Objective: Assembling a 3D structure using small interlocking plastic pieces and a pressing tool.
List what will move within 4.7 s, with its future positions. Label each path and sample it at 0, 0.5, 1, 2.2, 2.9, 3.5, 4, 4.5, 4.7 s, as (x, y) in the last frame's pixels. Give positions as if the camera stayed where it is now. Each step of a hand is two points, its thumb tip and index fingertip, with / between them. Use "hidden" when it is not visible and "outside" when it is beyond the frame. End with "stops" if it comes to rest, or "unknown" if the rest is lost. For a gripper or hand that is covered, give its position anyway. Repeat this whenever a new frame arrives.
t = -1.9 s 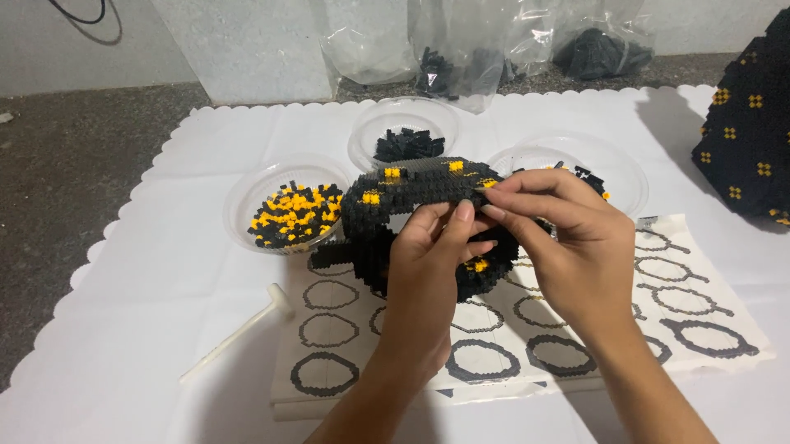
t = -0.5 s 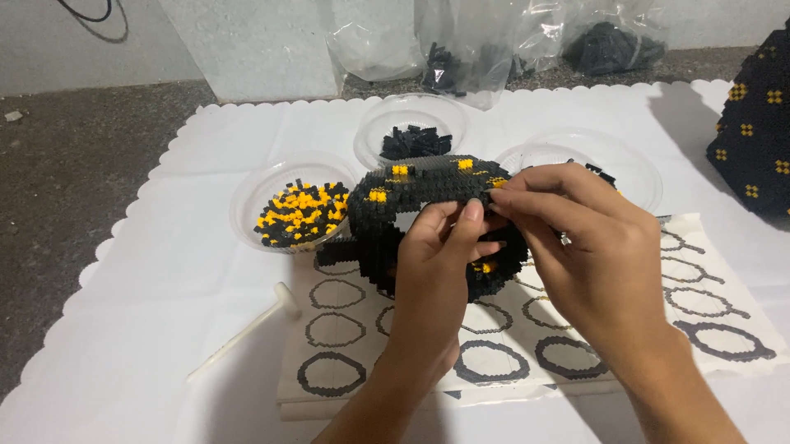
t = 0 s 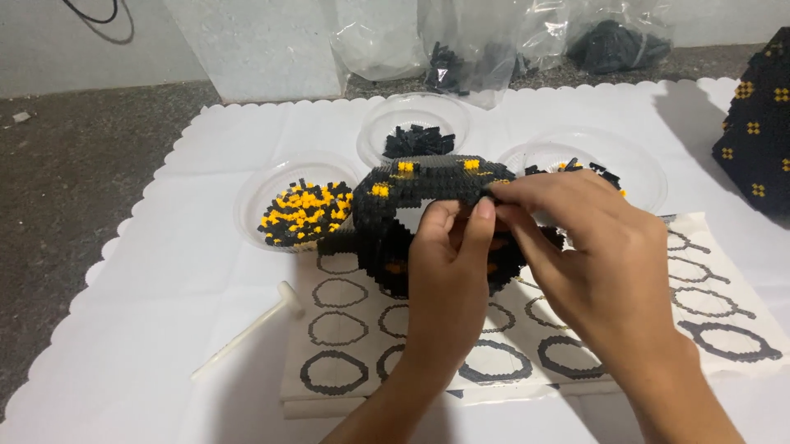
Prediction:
left hand: (485, 202)/(487, 223) (486, 202)/(485, 211) (486, 203)/(493, 214) (456, 198)/(492, 223) (461, 200)/(487, 229) (492, 215)/(487, 211) (493, 219)/(489, 204) stops
right hand: (504, 208)/(499, 190) (515, 207)/(512, 184) (516, 207)/(518, 181) (513, 206)/(520, 192) (520, 211)/(529, 191) (522, 209)/(539, 179) (524, 205)/(561, 181) (533, 207)/(573, 184) (534, 209)/(572, 186)

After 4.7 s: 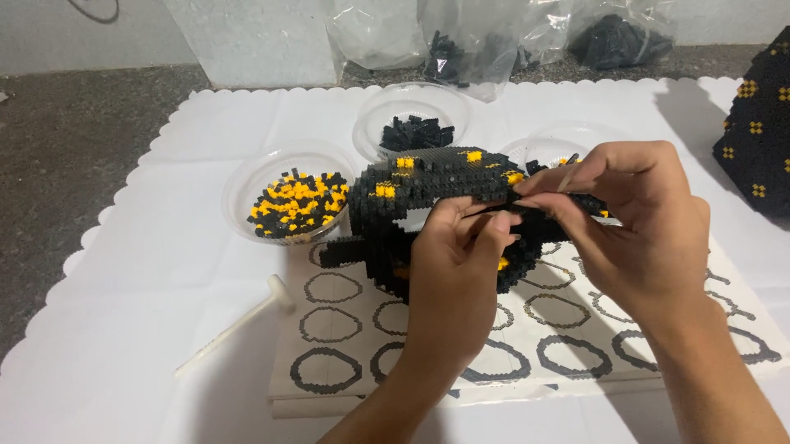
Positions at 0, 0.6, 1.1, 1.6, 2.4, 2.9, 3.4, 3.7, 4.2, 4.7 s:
left hand: (500, 215)/(485, 194) (507, 216)/(490, 197) (504, 214)/(489, 197) (512, 218)/(512, 206) (497, 203)/(504, 204) (490, 196)/(492, 208) (490, 194)/(499, 214) (486, 193)/(497, 210) (477, 197)/(498, 217) (475, 195)/(497, 216)
right hand: (540, 202)/(582, 179) (561, 199)/(585, 189) (546, 196)/(576, 182) (551, 208)/(564, 179) (555, 205)/(549, 173) (535, 212)/(557, 195) (531, 209)/(572, 191) (526, 217)/(566, 206) (532, 205)/(577, 198) (541, 201)/(579, 201)

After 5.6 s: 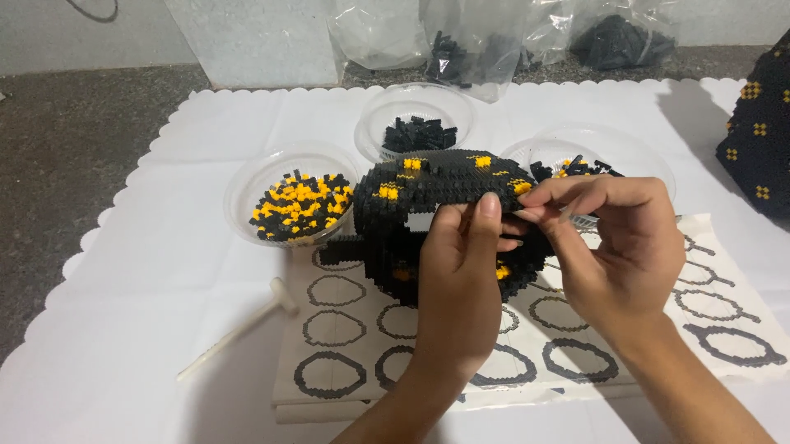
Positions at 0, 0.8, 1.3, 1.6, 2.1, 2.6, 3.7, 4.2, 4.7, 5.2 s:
small white plastic mallet: (238, 327) (238, 327) (238, 327) (238, 327) (229, 317) (220, 309) (491, 237) (483, 235) (491, 235) (500, 237)
left hand: (486, 200)/(505, 221) (491, 201)/(505, 224) (496, 205)/(512, 226) (483, 198)/(504, 219) (272, 292)/(287, 268) (195, 343)/(212, 320) (444, 286)/(453, 252) (431, 283)/(447, 248) (433, 290)/(451, 239) (441, 287)/(455, 241)
right hand: (550, 207)/(584, 212) (554, 208)/(581, 212) (561, 220)/(556, 200) (515, 254)/(537, 178) (503, 222)/(499, 187) (508, 215)/(517, 193) (514, 215)/(527, 194) stops

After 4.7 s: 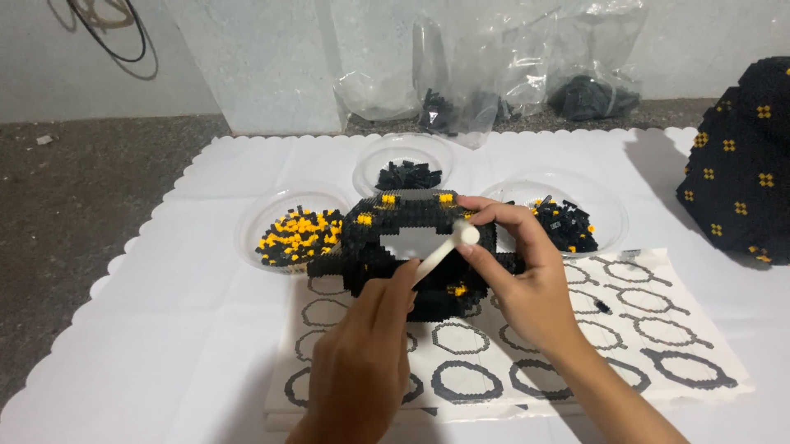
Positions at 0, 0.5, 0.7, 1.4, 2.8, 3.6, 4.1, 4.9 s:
small white plastic mallet: (436, 258) (438, 258) (439, 257) (442, 258) (432, 261) (235, 310) (242, 344) (229, 353)
left hand: (399, 305)/(412, 263) (403, 301)/(412, 263) (409, 302)/(416, 263) (410, 306)/(420, 265) (411, 300)/(414, 263) (209, 336)/(220, 311) (225, 366)/(232, 340) (380, 238)/(377, 213)
right hand: (464, 243)/(472, 225) (466, 242)/(474, 224) (464, 244)/(477, 219) (467, 243)/(477, 221) (464, 246)/(464, 226) (460, 246)/(475, 211) (457, 246)/(467, 206) (460, 247)/(460, 216)

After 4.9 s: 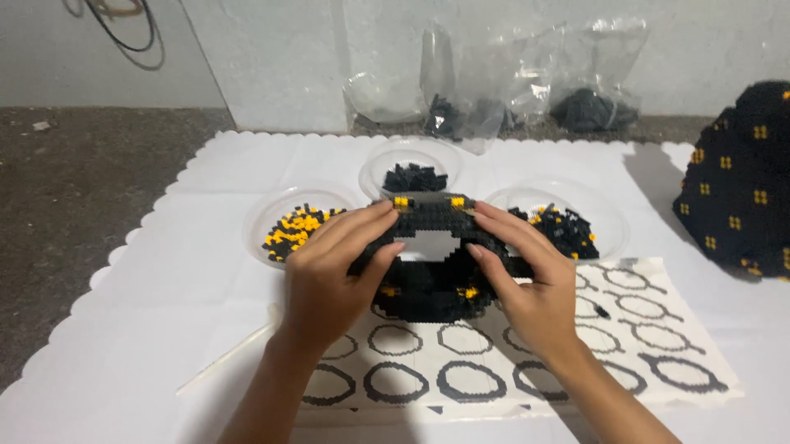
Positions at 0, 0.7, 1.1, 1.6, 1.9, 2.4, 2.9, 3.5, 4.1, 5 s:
tiny black brick: hidden hidden hidden hidden hidden hidden hidden (540, 201) (490, 241) (474, 259)
left hand: (398, 239)/(396, 215) (397, 251)/(396, 232) (399, 247)/(397, 227) (398, 248)/(397, 223) (400, 248)/(397, 222) (398, 246)/(398, 223) (398, 246)/(397, 224) (400, 248)/(396, 224) (436, 247)/(434, 218) (467, 249)/(475, 256)
right hand: (474, 250)/(476, 220) (476, 252)/(475, 232) (481, 249)/(476, 229) (484, 250)/(477, 226) (560, 190)/(533, 179) (558, 227)/(537, 215) (551, 231)/(533, 216) (554, 204)/(553, 185) (506, 247)/(511, 217) (483, 261)/(491, 208)

